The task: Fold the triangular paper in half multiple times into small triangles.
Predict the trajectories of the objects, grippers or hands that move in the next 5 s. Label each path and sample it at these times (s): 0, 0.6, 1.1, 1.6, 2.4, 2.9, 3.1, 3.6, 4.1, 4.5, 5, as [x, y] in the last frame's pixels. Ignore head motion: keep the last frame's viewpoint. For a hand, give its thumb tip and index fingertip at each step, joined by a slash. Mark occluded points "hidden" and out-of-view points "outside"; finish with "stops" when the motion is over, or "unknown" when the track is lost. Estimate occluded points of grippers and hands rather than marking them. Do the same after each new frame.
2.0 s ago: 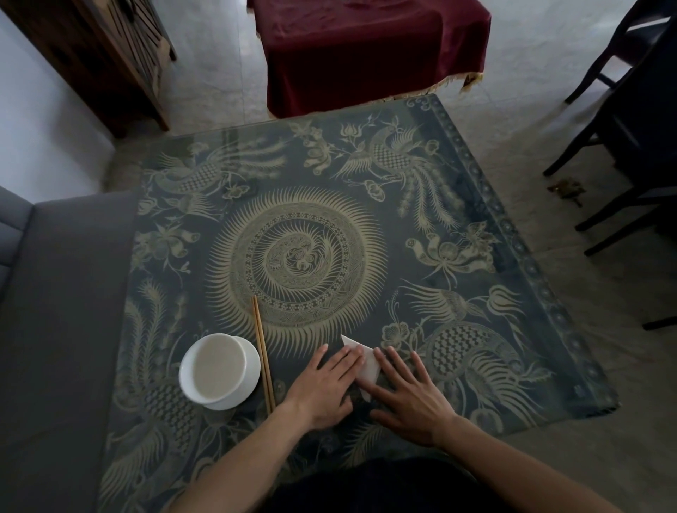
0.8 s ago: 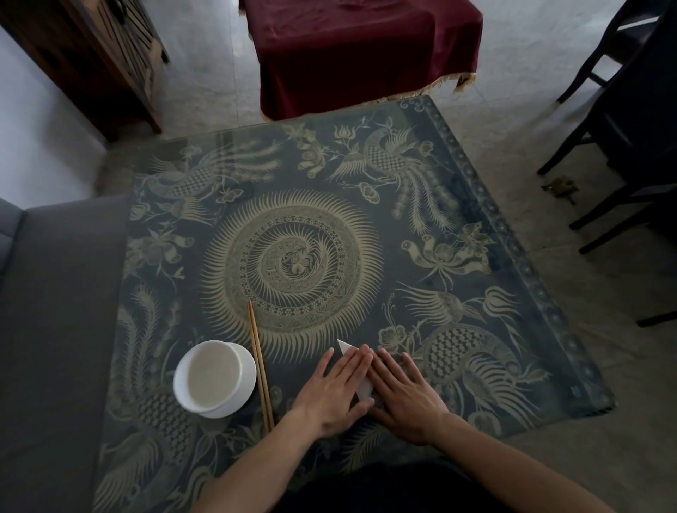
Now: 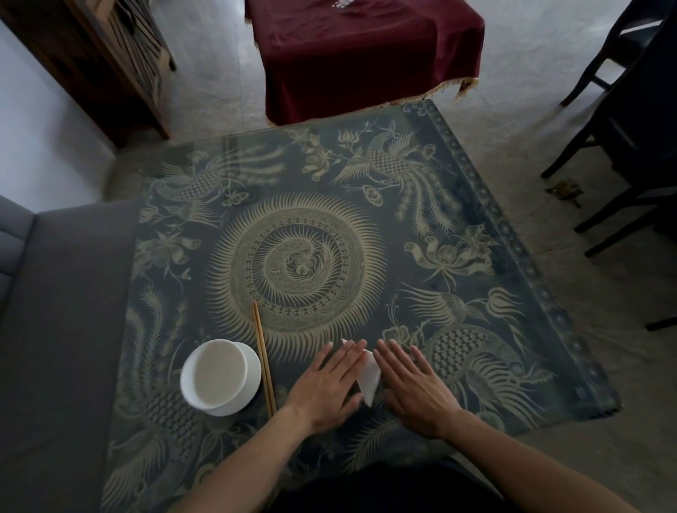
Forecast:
white folded paper triangle: [368, 373] [364, 368] [367, 369] [367, 370] [366, 369] [362, 372] [362, 371] [359, 363] [360, 366] stops
left hand: [360, 391]/[363, 347] [373, 447]/[377, 395] [359, 398]/[357, 366] [356, 362]/[354, 337] [356, 370]/[351, 353] [355, 376]/[349, 369] [355, 375]/[350, 368] [362, 364]/[356, 346] [353, 365]/[353, 359] [351, 363]/[351, 363] [360, 377]/[354, 355]
right hand: [384, 391]/[380, 350] [387, 389]/[377, 351] [381, 376]/[380, 344] [376, 371]/[374, 350] [376, 368]/[375, 353] [376, 375]/[379, 368] [376, 377]/[380, 374] [370, 362]/[374, 360] [372, 366]/[377, 364] [375, 363]/[378, 364] [369, 363]/[374, 361]

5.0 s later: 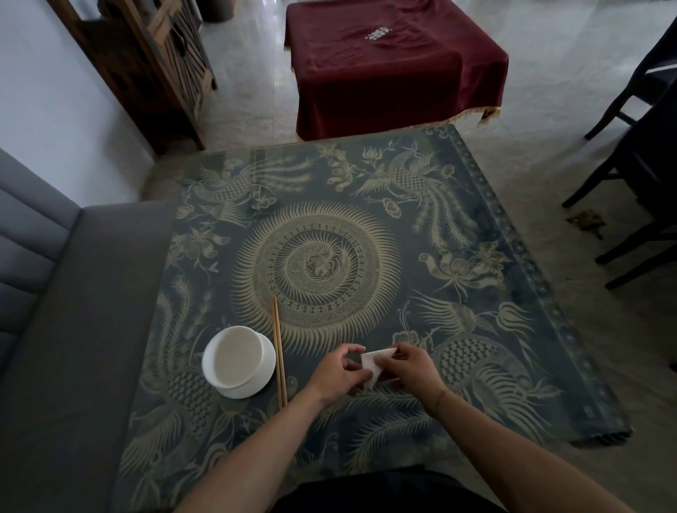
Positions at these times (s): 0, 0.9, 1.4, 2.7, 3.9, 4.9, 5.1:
white folded paper triangle: [373, 364] [366, 351] [357, 355] stops
left hand: [369, 373]/[365, 351] [366, 365]/[358, 344] [355, 364]/[348, 341] [340, 383]/[354, 350] [336, 396]/[354, 366] [347, 405]/[356, 361] [340, 415]/[358, 372]
right hand: [379, 360]/[383, 359] [363, 362]/[369, 337] [376, 374]/[372, 348] [369, 408]/[347, 374] [383, 394]/[372, 357] [380, 399]/[367, 363] [382, 395]/[360, 364]

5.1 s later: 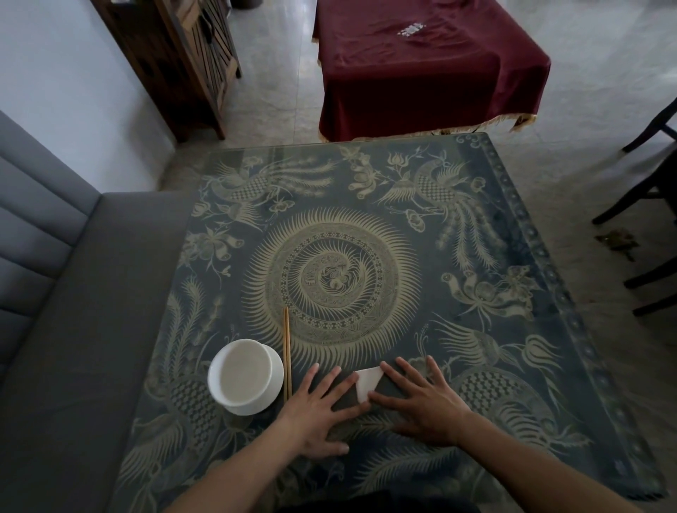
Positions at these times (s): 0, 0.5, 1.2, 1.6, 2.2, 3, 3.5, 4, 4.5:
white folded paper triangle: [367, 381] [368, 382] [364, 384] [363, 385] [368, 363] [333, 386] [313, 384] [306, 373] [307, 373]
left hand: [347, 444]/[369, 399] [361, 409]/[359, 384] [359, 383]/[348, 365] [357, 382]/[350, 363] [361, 366]/[360, 362] [329, 383]/[327, 381] [306, 389]/[304, 389] [300, 382]/[299, 375] [309, 391]/[309, 380]
right hand: [394, 427]/[372, 390] [375, 389]/[375, 362] [367, 381]/[372, 365] [370, 378]/[370, 369] [368, 369]/[371, 370] [345, 383]/[345, 384] [325, 381]/[324, 382] [318, 368]/[319, 368] [313, 367]/[325, 369]

